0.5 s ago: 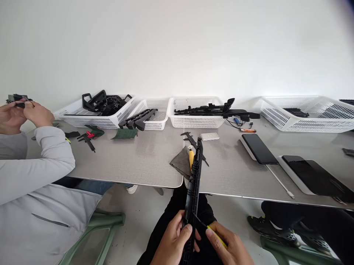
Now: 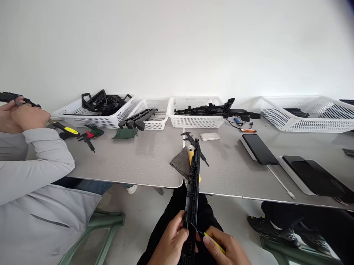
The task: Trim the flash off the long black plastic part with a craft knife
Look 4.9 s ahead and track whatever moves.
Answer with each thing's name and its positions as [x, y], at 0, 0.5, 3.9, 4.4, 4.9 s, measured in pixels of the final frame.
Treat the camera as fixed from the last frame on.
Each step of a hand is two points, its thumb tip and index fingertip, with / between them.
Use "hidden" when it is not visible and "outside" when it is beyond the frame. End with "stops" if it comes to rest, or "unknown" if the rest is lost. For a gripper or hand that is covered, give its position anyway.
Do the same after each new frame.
long black plastic part: [192, 199] [193, 197] [186, 185] stops
yellow craft knife: [212, 236] [210, 237] [203, 238] [204, 236] [206, 235]
left hand: [192, 225]/[197, 223] [194, 227]/[198, 219] [171, 199]/[189, 202] [183, 205]/[189, 202] [182, 207]/[188, 202]

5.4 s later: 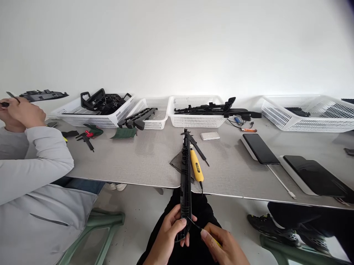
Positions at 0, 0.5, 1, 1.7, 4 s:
long black plastic part: [186, 188] [186, 191] [186, 198] [186, 201] [185, 191]
yellow craft knife: [207, 235] [202, 227] [203, 229] [204, 233] hidden
left hand: [187, 216]/[193, 212] [189, 219]/[195, 217] [188, 215]/[194, 216] [187, 219]/[191, 216] [182, 203]/[185, 201]
right hand: [201, 226]/[209, 246] [199, 222]/[200, 241] [199, 222]/[206, 244] [196, 227]/[201, 244] unknown

